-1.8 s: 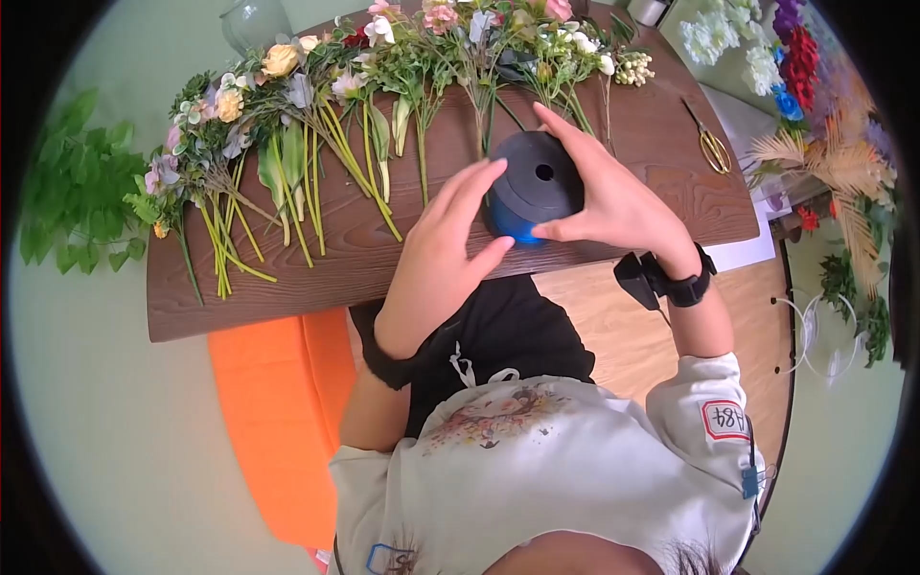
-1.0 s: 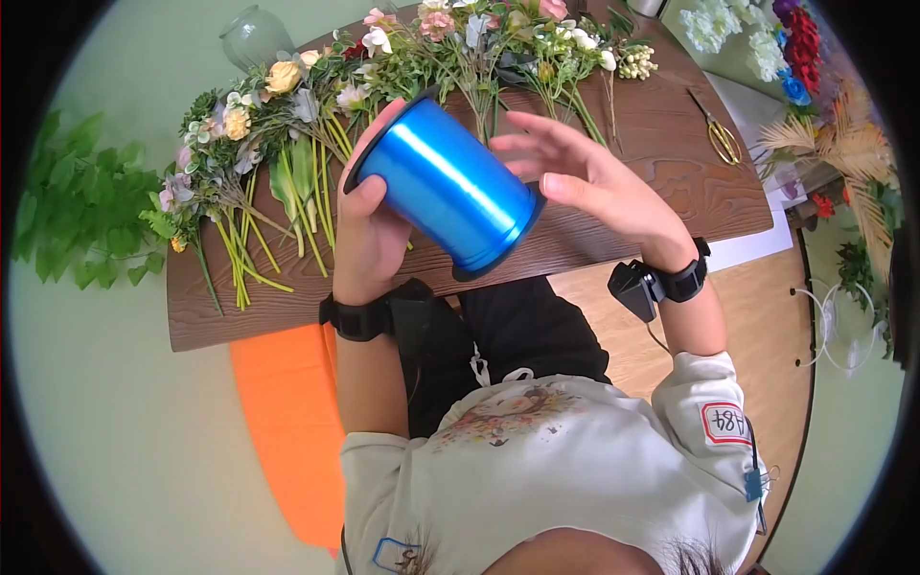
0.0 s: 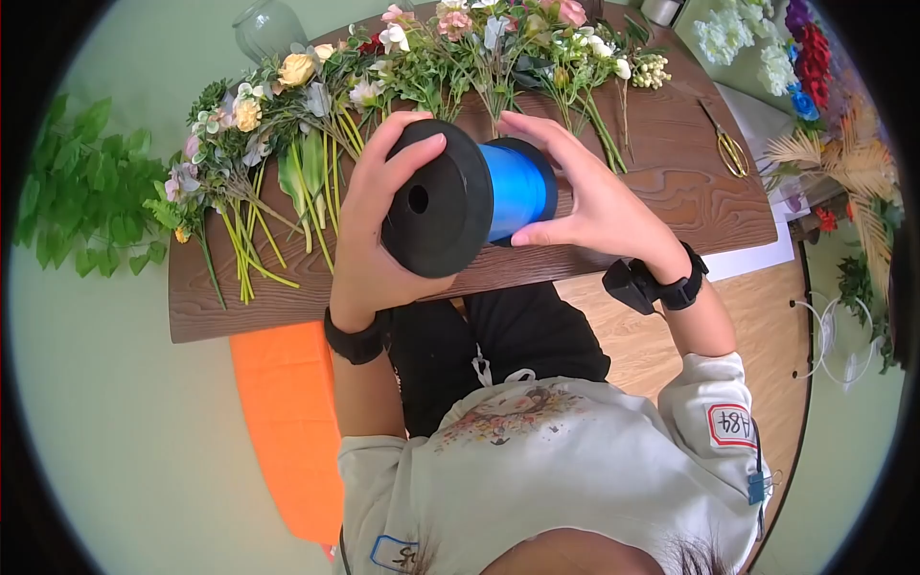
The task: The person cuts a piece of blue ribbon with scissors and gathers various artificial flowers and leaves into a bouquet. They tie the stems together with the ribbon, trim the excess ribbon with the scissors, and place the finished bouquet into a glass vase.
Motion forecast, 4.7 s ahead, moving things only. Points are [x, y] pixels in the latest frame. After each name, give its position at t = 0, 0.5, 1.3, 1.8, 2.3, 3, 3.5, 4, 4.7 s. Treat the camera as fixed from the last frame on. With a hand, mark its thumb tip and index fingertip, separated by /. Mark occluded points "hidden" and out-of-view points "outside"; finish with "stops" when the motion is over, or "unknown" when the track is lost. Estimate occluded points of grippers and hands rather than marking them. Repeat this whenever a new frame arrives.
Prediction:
spool of blue ribbon: [474, 194] [467, 164] [484, 187] [476, 164] [477, 164] [432, 152] [441, 160] [446, 200] [499, 214]
left hand: [454, 237]/[443, 140] [459, 234]/[452, 159] [487, 255]/[471, 174] [472, 215]/[406, 112] [470, 196]/[447, 87] [441, 144]/[408, 86] [452, 155]/[414, 93] [447, 185]/[407, 134] [519, 244]/[493, 170]
right hand: [518, 237]/[511, 120] [530, 180]/[515, 112] [535, 189]/[510, 119] [515, 211]/[495, 127] [528, 210]/[492, 136] [495, 216]/[499, 158] [499, 224]/[507, 199] [510, 252]/[508, 245] [555, 263]/[554, 254]

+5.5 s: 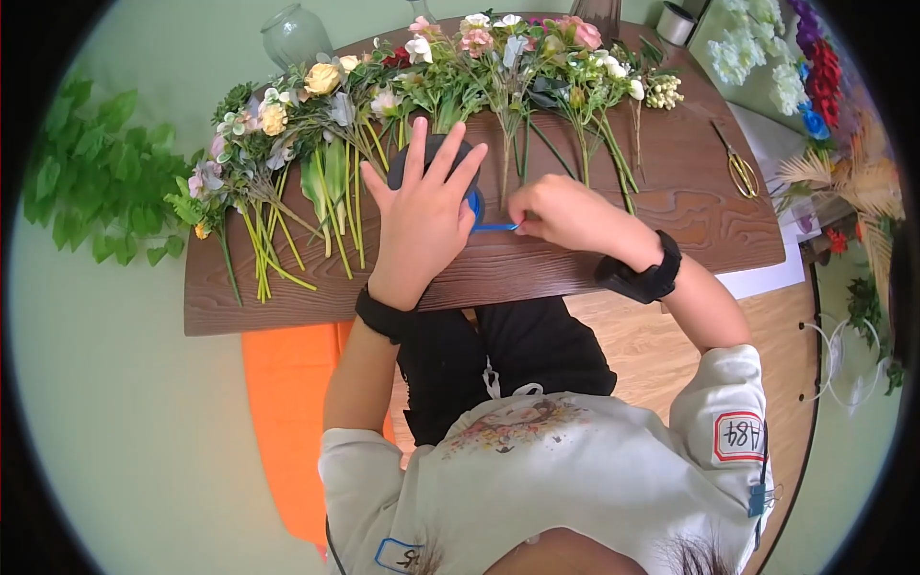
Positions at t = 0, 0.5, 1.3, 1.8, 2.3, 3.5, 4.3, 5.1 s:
spool of blue ribbon: [436, 184] [468, 162] [485, 158] [479, 161] [487, 153] stops
gold-handled scissors: [735, 160] [735, 160] [735, 160] [735, 160] [735, 160] [733, 159] [640, 281] [608, 283]
piece of blue ribbon: [496, 227] [551, 228] [595, 272] [623, 236] [643, 196] [661, 177] [651, 181] [661, 204]
left hand: [457, 201]/[479, 149] [491, 173]/[514, 125] [506, 163]/[543, 117] [494, 166]/[532, 123] [532, 183]/[547, 171] [554, 181]/[547, 183] [552, 191]/[547, 194] [574, 221]/[567, 225]
right hand: [529, 228]/[528, 221] [606, 249]/[608, 241] [685, 331]/[690, 324] [740, 278]/[742, 274] [738, 207]/[740, 199] [743, 172]/[744, 167] [674, 303]/[623, 305] [616, 297]/[600, 311]

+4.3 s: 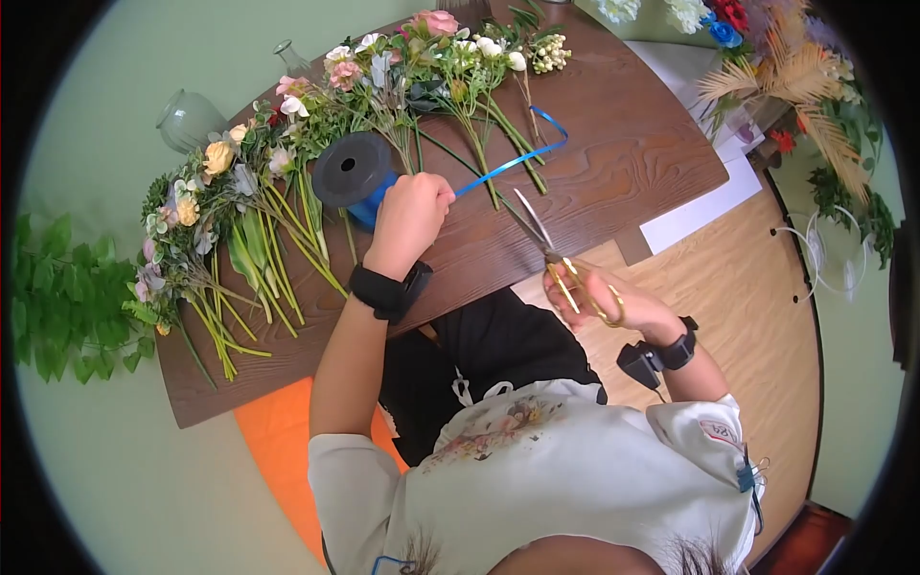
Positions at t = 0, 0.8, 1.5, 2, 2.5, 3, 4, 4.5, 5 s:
spool of blue ribbon: [362, 181] [362, 181] [362, 181] [362, 181] [377, 191] [363, 192] [357, 237] stops
gold-handled scissors: [555, 259] [525, 271] [521, 266] [504, 180] [493, 188] [486, 251] [423, 200] [441, 191] [452, 187]
piece of blue ribbon: [543, 151] [560, 169] [530, 172] stops
piece of blue ribbon: hidden hidden hidden hidden [442, 232] [426, 276] [418, 255] [414, 243] [418, 246]
left hand: [448, 196]/[445, 200] [477, 218]/[472, 224] [468, 223]/[464, 229] [468, 227]/[465, 224] [405, 186]/[393, 145] [383, 189]/[396, 142] [344, 235]/[336, 163] [335, 244]/[328, 169] [341, 240]/[337, 172]
right hand: [595, 272]/[550, 286] [535, 283]/[530, 299] [522, 272]/[528, 290] [486, 224]/[498, 200] [485, 229]/[490, 205] [487, 289]/[490, 263] [409, 246]/[425, 215] [431, 232]/[441, 204] [453, 222]/[453, 202]

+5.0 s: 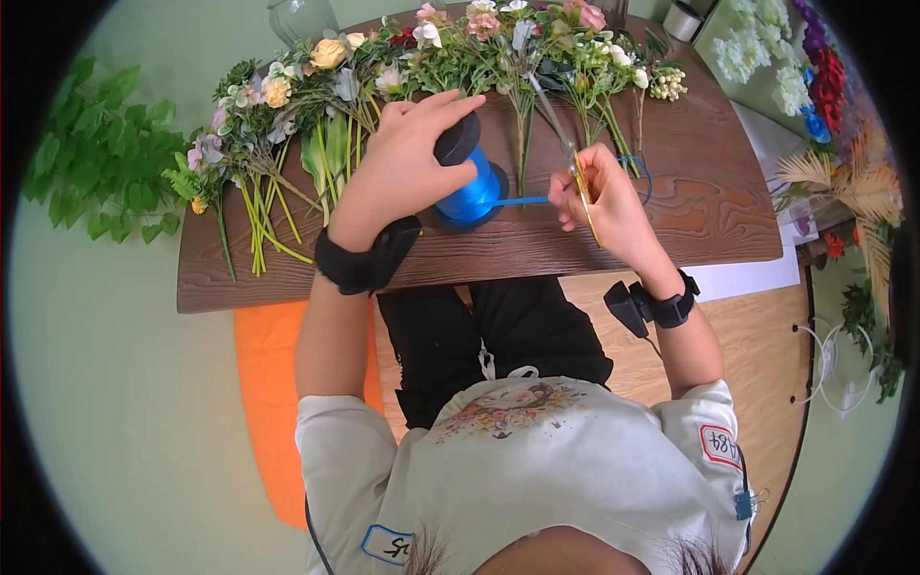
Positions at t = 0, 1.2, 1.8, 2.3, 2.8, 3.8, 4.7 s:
spool of blue ribbon: [460, 170] [480, 167] [478, 163] [476, 163] [466, 165] [450, 165] [453, 169]
gold-handled scissors: [574, 161] [581, 201] [587, 176] [557, 162] [539, 146] [560, 138] [606, 128]
piece of blue ribbon: [522, 201] [519, 208] [540, 165] [522, 157] [511, 155] hidden [524, 166]
left hand: [457, 165]/[479, 102] [516, 184]/[494, 111] [504, 176]/[485, 112] [483, 184]/[465, 115] [468, 163]/[461, 107] [369, 111]/[432, 103] [436, 132]/[441, 109]
right hand: [563, 192]/[570, 174] [579, 219]/[585, 206] [582, 202]/[592, 186] [531, 195]/[545, 180] [511, 186]/[528, 165] [530, 178]/[546, 161] [557, 142]/[582, 124]

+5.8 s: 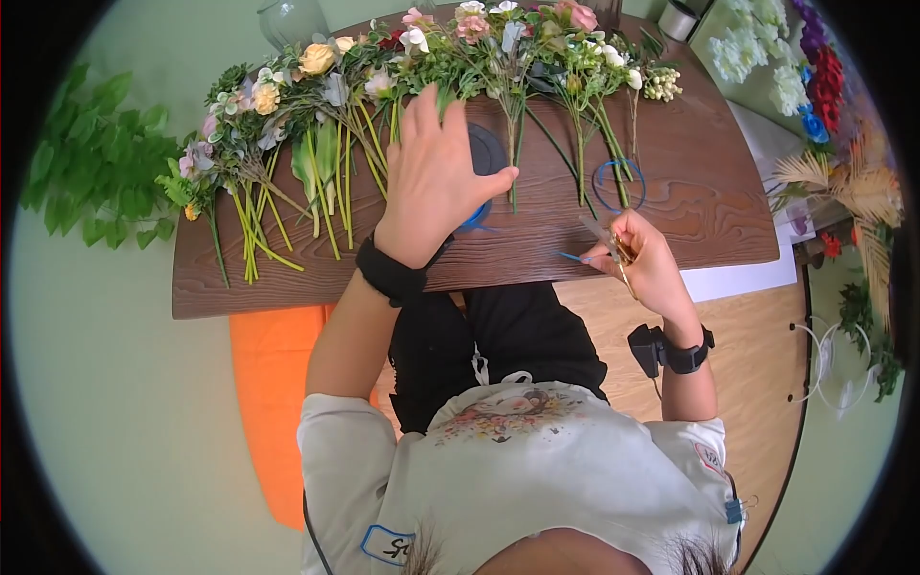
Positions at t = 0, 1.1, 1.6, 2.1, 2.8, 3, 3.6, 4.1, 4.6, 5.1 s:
gold-handled scissors: [615, 250] [669, 198] [693, 209] [704, 182] [759, 261] [715, 262] [606, 303] [581, 279] [647, 243] [562, 196]
piece of blue ribbon: [532, 243] [566, 207] [581, 213] [593, 202] [608, 179] [595, 179] [586, 193] stops
left hand: [505, 166]/[462, 107] [498, 156]/[511, 114] [492, 164]/[505, 111] [493, 189]/[518, 121] [542, 256]/[546, 231] [522, 252]/[516, 235] [516, 242]/[512, 238] stops
right hand: [596, 258]/[616, 247] [672, 214]/[680, 201] [696, 220]/[706, 212] [703, 195]/[713, 190] [743, 250]/[747, 256] [704, 267]/[706, 271] [608, 316]/[613, 328] [571, 292]/[581, 310] [627, 258]/[631, 277] [544, 231]/[547, 213]

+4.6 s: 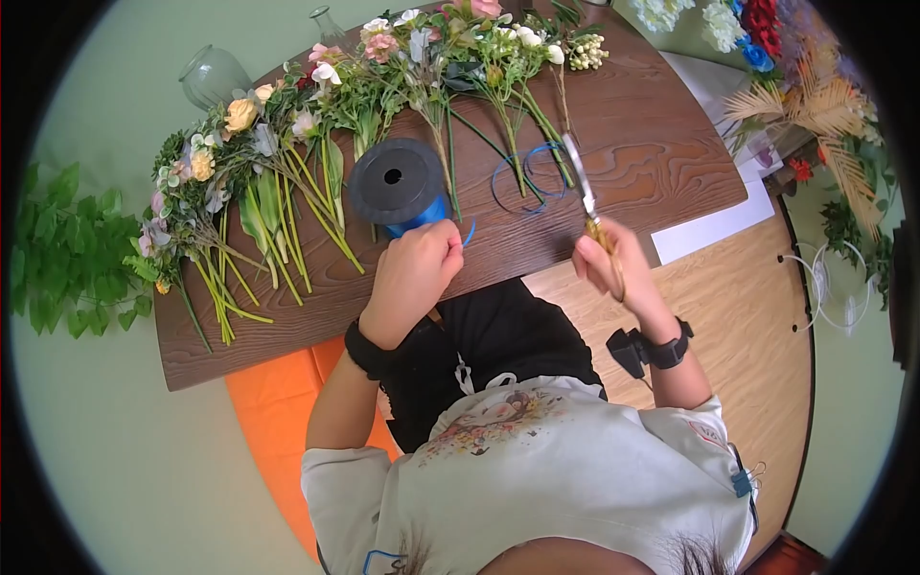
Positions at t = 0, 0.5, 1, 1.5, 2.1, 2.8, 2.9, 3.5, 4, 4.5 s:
spool of blue ribbon: [402, 191] [402, 191] [400, 194] [417, 189] [391, 194] [384, 195] [385, 195] [377, 187] [381, 179] [381, 179]
gold-handled scissors: [592, 220] [495, 194] [507, 212] [526, 276] [605, 306] [733, 278] [740, 276] [752, 184] [732, 152] [720, 141]
left hand: [455, 250]/[449, 247] [455, 249]/[449, 246] [420, 204]/[410, 148] [441, 200]/[455, 148] [419, 191]/[435, 147] [416, 186]/[430, 158] [414, 187]/[429, 160] [401, 189]/[425, 169] [446, 205]/[444, 193] [476, 205]/[467, 209]
right hand: [574, 242]/[585, 259] [484, 234]/[484, 214] [488, 251]/[496, 236] [515, 310]/[524, 295] [589, 337]/[601, 319] [706, 322]/[723, 296] [715, 314]/[731, 292] [728, 194]/[736, 195] [712, 156]/[724, 156] [701, 144]/[710, 145]

